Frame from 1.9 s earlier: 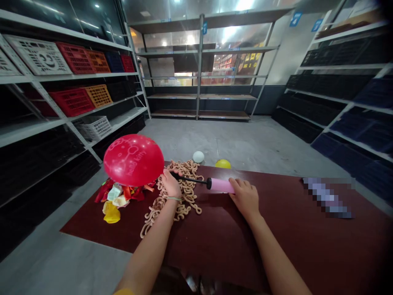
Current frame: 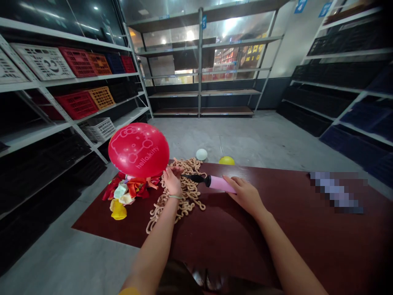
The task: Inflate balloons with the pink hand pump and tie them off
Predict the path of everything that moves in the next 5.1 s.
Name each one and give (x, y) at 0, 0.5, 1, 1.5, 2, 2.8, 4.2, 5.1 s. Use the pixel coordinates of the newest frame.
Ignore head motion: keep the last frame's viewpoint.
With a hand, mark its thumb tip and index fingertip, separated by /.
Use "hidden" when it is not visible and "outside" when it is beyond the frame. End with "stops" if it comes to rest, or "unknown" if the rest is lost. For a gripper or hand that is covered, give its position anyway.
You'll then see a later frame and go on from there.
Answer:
red Hello Kitty balloon: (139, 150) (156, 140) (196, 143) (210, 148) (223, 155) (223, 158) (233, 146) (214, 154)
pink hand pump: (217, 184) (215, 192) (214, 193) (215, 191) (204, 197) stops
left hand: (168, 167)/(172, 169) (174, 161)/(178, 168) (196, 170)/(196, 177) (203, 176)/(203, 184) (205, 183)/(206, 187) (205, 180)/(204, 188) (201, 172)/(203, 178) (192, 176)/(194, 180)
right hand: (232, 189)/(224, 176) (231, 199)/(222, 184) (227, 197)/(220, 189) (222, 195)/(217, 185) (204, 177)/(190, 171) (204, 177)/(198, 175) (209, 169)/(197, 171) (193, 208)/(191, 207)

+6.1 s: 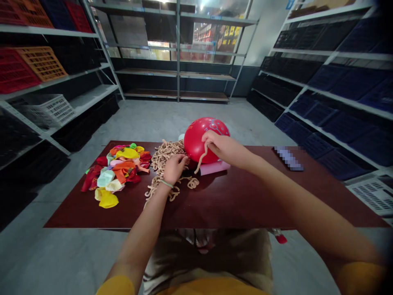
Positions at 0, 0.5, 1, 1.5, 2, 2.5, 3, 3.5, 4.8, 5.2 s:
red Hello Kitty balloon: (206, 139) (209, 137) (208, 138) (203, 136) (206, 137) (194, 131) (197, 136) (204, 122) (211, 146) (210, 146)
short beige cord: (202, 157) (180, 146) (180, 145) (181, 148) (185, 152) (184, 155) (189, 154) (197, 149) (213, 142) (211, 143)
left hand: (187, 157)/(188, 160) (186, 156)/(187, 157) (185, 156)/(187, 156) (184, 155)/(187, 156) (184, 153)/(186, 157) (182, 154)/(185, 155) (184, 154)/(184, 157) (191, 150)/(192, 153) (208, 151)/(210, 145) (208, 151)/(207, 154)
right hand: (208, 145)/(202, 145) (186, 138)/(184, 140) (186, 141)/(185, 142) (185, 147)/(184, 149) (193, 157)/(189, 158) (185, 166)/(186, 165) (197, 160)/(197, 156) (205, 155)/(204, 154) (222, 139)/(216, 140) (221, 138)/(220, 145)

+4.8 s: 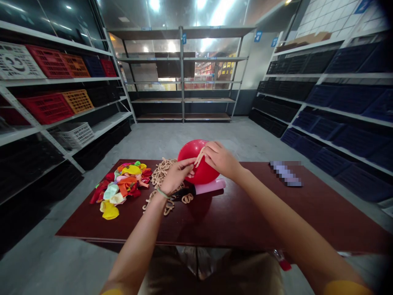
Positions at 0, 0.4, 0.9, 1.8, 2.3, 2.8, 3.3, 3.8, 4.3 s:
red Hello Kitty balloon: (198, 161) (197, 162) (204, 157) (200, 157) (201, 157) (206, 159) (193, 154) (189, 153) (200, 154)
short beige cord: (199, 158) (197, 159) (194, 163) (187, 171) (189, 175) (187, 171) (187, 176) (191, 177) (192, 177)
left hand: (195, 166)/(198, 161) (195, 166)/(195, 168) (202, 170)/(196, 177) (193, 169)/(192, 168) (195, 172)/(192, 171) (191, 167)/(188, 167) (189, 172)/(187, 171) (192, 176)/(192, 173) (190, 174)/(189, 174)
right hand: (205, 156)/(202, 157) (204, 155)/(204, 160) (187, 158)/(197, 164) (198, 167)/(198, 167) (193, 166)/(193, 167) (193, 167)/(195, 168) (195, 170)/(194, 169) (195, 174)/(197, 174) (204, 172)/(204, 170)

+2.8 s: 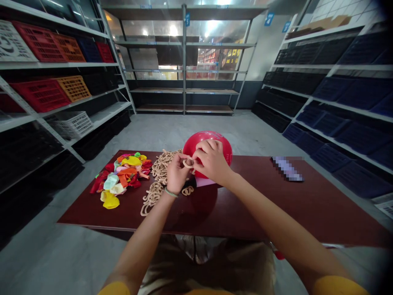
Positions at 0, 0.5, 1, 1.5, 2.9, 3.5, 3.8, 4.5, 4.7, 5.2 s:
red Hello Kitty balloon: (208, 152) (195, 147) (191, 145) (202, 147) (197, 132) (161, 147) stops
peach balloon: hidden hidden hidden hidden hidden hidden (145, 174) (140, 174) (140, 172) (162, 165)
short beige cord: (188, 164) (188, 169) (192, 170) (193, 169) (196, 163) (203, 133) hidden hidden hidden hidden
left hand: (192, 160)/(189, 160) (189, 164)/(188, 163) (193, 169)/(192, 166) (191, 166)/(190, 167) (198, 161)/(197, 162) (196, 154)/(196, 148) (173, 165)/(175, 163) (137, 182)/(140, 183) (146, 179)/(151, 183) (166, 164)/(170, 161)
right hand: (194, 160)/(196, 161) (196, 163)/(195, 162) (196, 167)/(198, 167) (206, 165)/(205, 163) (215, 163)/(216, 153) (216, 152)/(212, 145) (199, 165)/(194, 162) (148, 176)/(147, 176) (152, 174)/(151, 175) (189, 174)/(187, 174)

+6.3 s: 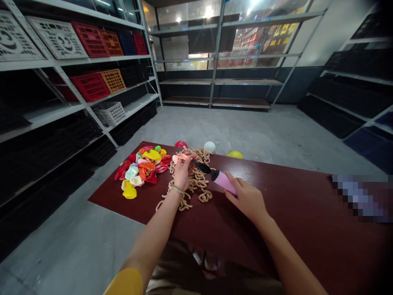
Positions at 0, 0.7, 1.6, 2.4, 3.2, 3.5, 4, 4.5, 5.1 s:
pink hand pump: (223, 180) (216, 181) (215, 182) (216, 182) (221, 184) (219, 186) (218, 186) (221, 185) (221, 183)
peach balloon: (179, 158) (178, 163) (181, 161) (182, 162) (179, 143) (143, 139) (166, 154) (173, 145) (160, 145)
left hand: (190, 157)/(188, 153) (187, 158)/(193, 160) (187, 157)/(191, 153) (188, 156)/(196, 157) (195, 152)/(197, 159) (163, 141)/(167, 148) (188, 158)/(192, 164) (190, 154)/(193, 161) (185, 145)/(191, 153)
right hand: (227, 189)/(227, 173) (222, 190)/(221, 175) (218, 191)/(220, 176) (218, 192)/(220, 176) (223, 192)/(226, 180) stops

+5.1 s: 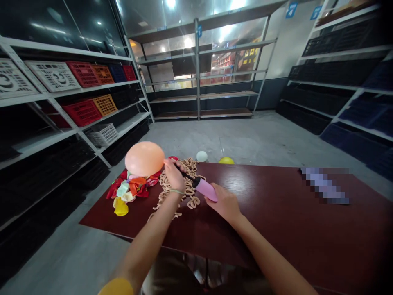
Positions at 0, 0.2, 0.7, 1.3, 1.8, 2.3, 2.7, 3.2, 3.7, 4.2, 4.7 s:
pink hand pump: (204, 188) (206, 187) (207, 186) (220, 182) (223, 181) (217, 181) (208, 183) (223, 180) (223, 179) (212, 182) (207, 184)
peach balloon: (145, 159) (169, 152) (148, 163) (147, 177) (144, 176) (144, 176) (143, 175) (143, 177) (143, 178) (152, 170) (147, 170)
left hand: (168, 157)/(175, 163) (180, 162)/(184, 169) (170, 163)/(175, 167) (170, 169)/(176, 169) (167, 169)/(177, 173) unknown
right hand: (209, 196)/(211, 185) (211, 196)/(212, 185) (214, 194)/(215, 182) (230, 186)/(229, 176) (234, 186)/(231, 175) (231, 186)/(227, 175) (220, 188)/(218, 177) (234, 184)/(232, 174) (236, 183)/(232, 173) (226, 187)/(220, 176) (221, 189)/(218, 179)

